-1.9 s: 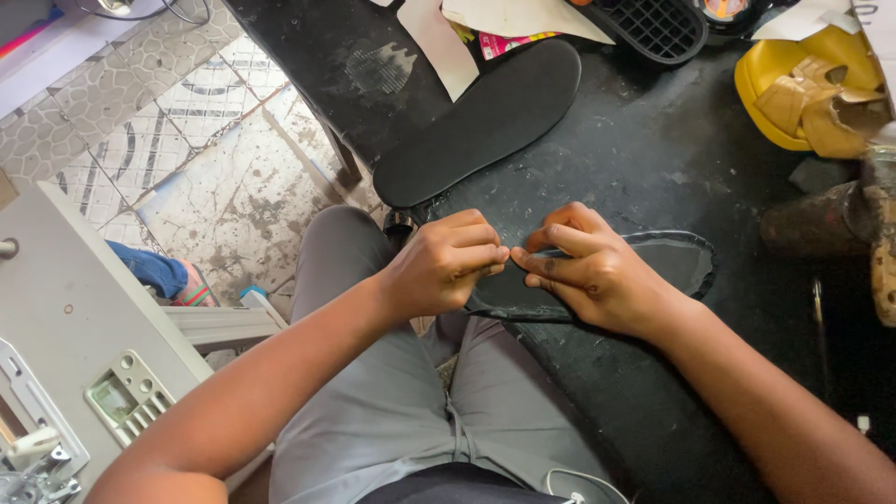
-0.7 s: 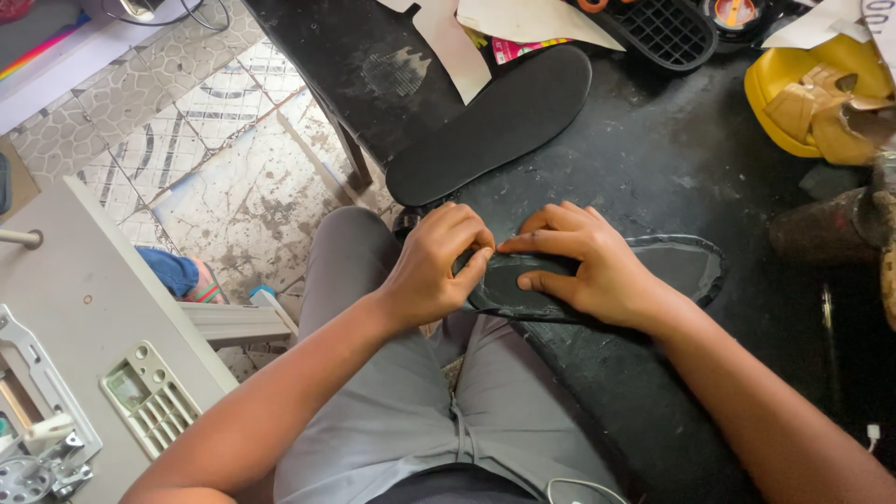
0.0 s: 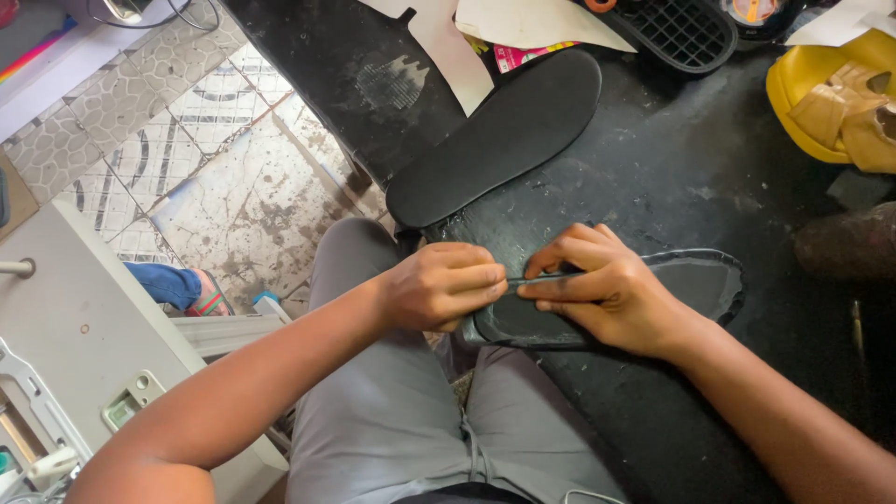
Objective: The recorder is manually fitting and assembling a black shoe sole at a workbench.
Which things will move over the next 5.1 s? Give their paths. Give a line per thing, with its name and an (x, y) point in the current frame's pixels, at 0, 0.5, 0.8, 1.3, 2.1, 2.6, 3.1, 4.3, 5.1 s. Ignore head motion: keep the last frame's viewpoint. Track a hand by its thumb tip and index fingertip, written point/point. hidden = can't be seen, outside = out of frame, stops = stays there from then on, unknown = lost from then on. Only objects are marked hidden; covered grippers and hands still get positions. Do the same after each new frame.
black insole with folded leather edging: (605, 304) (607, 309) (607, 312) (606, 308) (604, 306) (593, 300) (588, 303) (516, 348) (483, 413)
left hand: (478, 304)/(502, 285) (492, 302)/(497, 302) (471, 316)/(484, 304) (494, 320)/(501, 292) (492, 306)/(515, 292) (467, 248)/(468, 223) (514, 323)/(508, 302) (541, 326)/(542, 293) (526, 391)/(520, 368)
right hand: (544, 317)/(516, 294) (534, 320)/(529, 303) (529, 328)/(533, 297) (528, 321)/(502, 289) (527, 287)/(553, 290) (570, 253)/(603, 251) (545, 303)/(559, 273) (591, 308)/(590, 277) (560, 384)/(570, 371)

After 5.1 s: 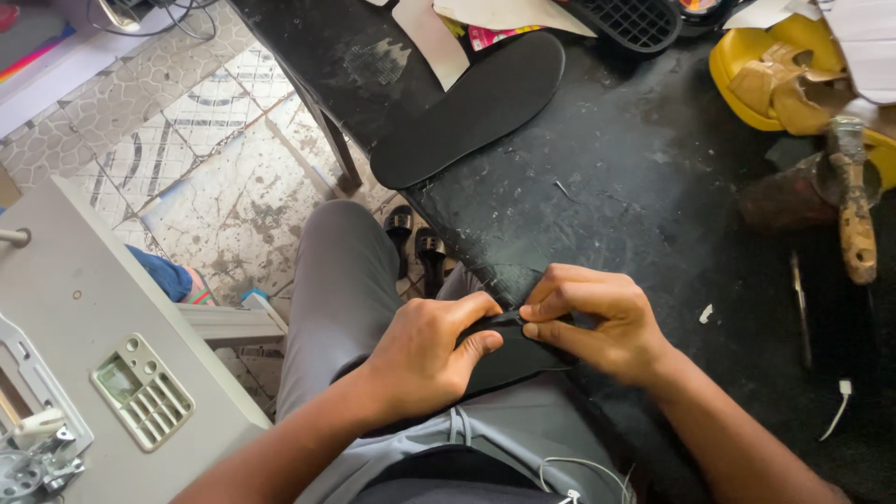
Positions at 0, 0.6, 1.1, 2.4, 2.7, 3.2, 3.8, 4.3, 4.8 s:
black insole with folded leather edging: (462, 364) (457, 369) (465, 360) (451, 379) (446, 356) (454, 356) (455, 357) (460, 367) (451, 368)
left hand: (501, 341)/(496, 322) (495, 331)/(490, 320) (511, 328)/(498, 312) (497, 326)/(493, 322) (483, 300)/(481, 288) (494, 300)/(492, 294) (498, 302)/(494, 296) (516, 334)/(507, 310) (514, 334)/(506, 313)
right hand: (533, 335)/(541, 321) (528, 326)/(517, 309) (523, 323)/(528, 270) (523, 338)/(512, 310) (512, 385)/(498, 312) (534, 294)/(525, 265) (532, 303)/(519, 281) (541, 320)/(533, 304) (530, 319)/(521, 300)

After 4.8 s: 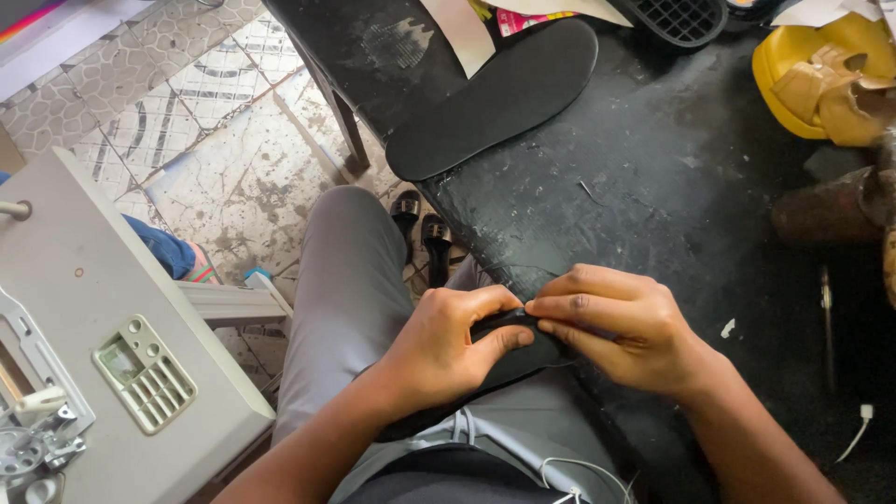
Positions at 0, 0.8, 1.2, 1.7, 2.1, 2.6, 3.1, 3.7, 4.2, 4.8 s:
black insole with folded leather edging: (462, 371) (463, 369) (462, 373) (456, 366) (462, 363) (465, 372) (461, 377) (464, 379) (456, 379) (466, 353)
left hand: (529, 339)/(520, 316) (522, 328)/(518, 313) (518, 320)/(518, 314) (506, 304)/(497, 297) (522, 308)/(511, 293) (519, 322)/(512, 309) (526, 334)/(516, 309) (526, 329)/(515, 315) (521, 320)/(514, 312) (521, 280)/(515, 280)
right hand: (547, 325)/(539, 305) (544, 326)/(539, 304) (547, 337)/(541, 317) (539, 358)/(531, 327) (535, 307)/(526, 279) (547, 326)/(538, 301) (548, 323)/(538, 303) (545, 326)/(549, 306) (560, 360)/(540, 317) (539, 354)/(521, 309)

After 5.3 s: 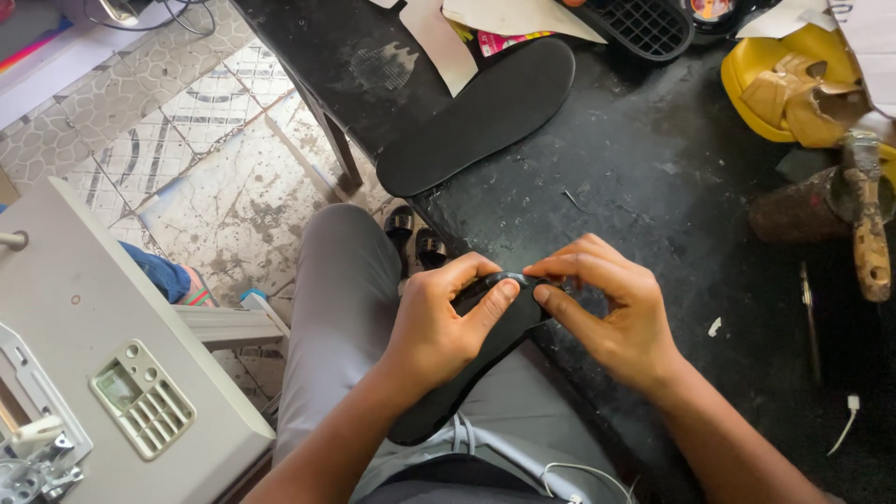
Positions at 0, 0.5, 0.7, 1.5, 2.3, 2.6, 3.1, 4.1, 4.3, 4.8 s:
black insole with folded leather edging: (462, 358) (462, 364) (460, 370) (459, 371) (455, 378) (451, 377) (472, 363) (461, 361) stops
left hand: (512, 288)/(502, 283) (518, 310)/(508, 291) (521, 319)/(512, 300) (515, 313)/(503, 298) (507, 304)/(503, 301) (502, 299)/(500, 296) (508, 277)/(502, 281) (506, 303)/(514, 283) (505, 286)/(517, 293) (523, 309)/(518, 302)
right hand: (540, 298)/(534, 271) (542, 305)/(542, 285) (546, 312)/(541, 292) (534, 310)/(539, 293) (541, 358)/(517, 311) (535, 357)/(516, 312) (525, 392)/(502, 361) (541, 293)/(533, 282) (540, 291)/(536, 280) (541, 302)/(536, 279)

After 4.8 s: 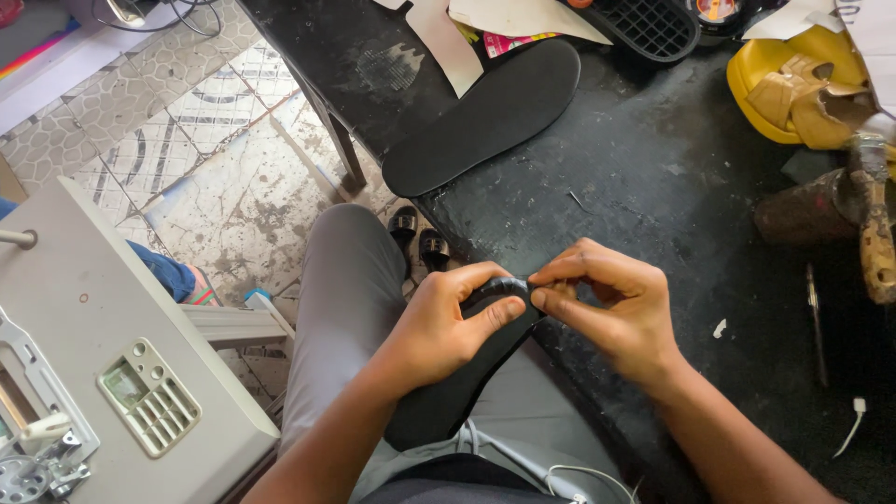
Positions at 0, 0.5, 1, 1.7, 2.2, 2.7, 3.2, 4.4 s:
black insole with folded leather edging: (461, 364) (461, 372) (463, 373) (460, 371) (457, 366) (460, 374) (461, 373) (482, 350)
left hand: (522, 309)/(518, 302) (523, 320)/(519, 312) (521, 315)/(515, 312) (502, 293)/(499, 296) (489, 277)/(494, 292) (516, 317)/(505, 308) (510, 310)/(502, 309) (510, 276)/(505, 282)
right hand: (540, 302)/(536, 279) (540, 315)/(542, 298) (550, 328)/(537, 302) (525, 336)/(522, 319) (545, 290)/(548, 261) (533, 322)/(536, 304) (525, 330)/(526, 309) (534, 298)/(537, 274)

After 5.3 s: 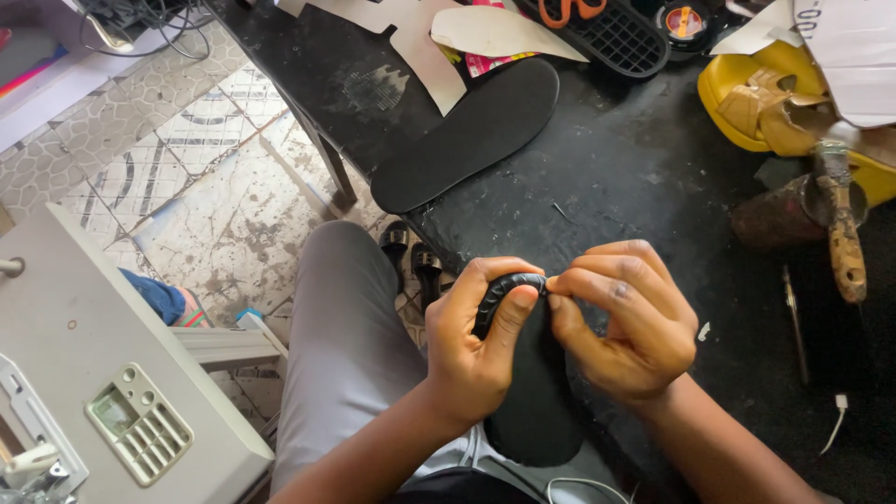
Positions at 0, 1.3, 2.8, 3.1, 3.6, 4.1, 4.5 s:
left hand: (534, 290)/(532, 272) (508, 270)/(518, 262) (516, 287)/(521, 280) (523, 289)/(526, 278) (519, 294)/(522, 278) (528, 292)/(530, 274) (507, 286)/(513, 271)
right hand: (557, 283)/(564, 276) (529, 292)/(549, 270) (540, 310)/(556, 301) (546, 307)/(566, 299) (551, 297)/(560, 280) (544, 295)/(554, 283) (530, 314)/(550, 287)

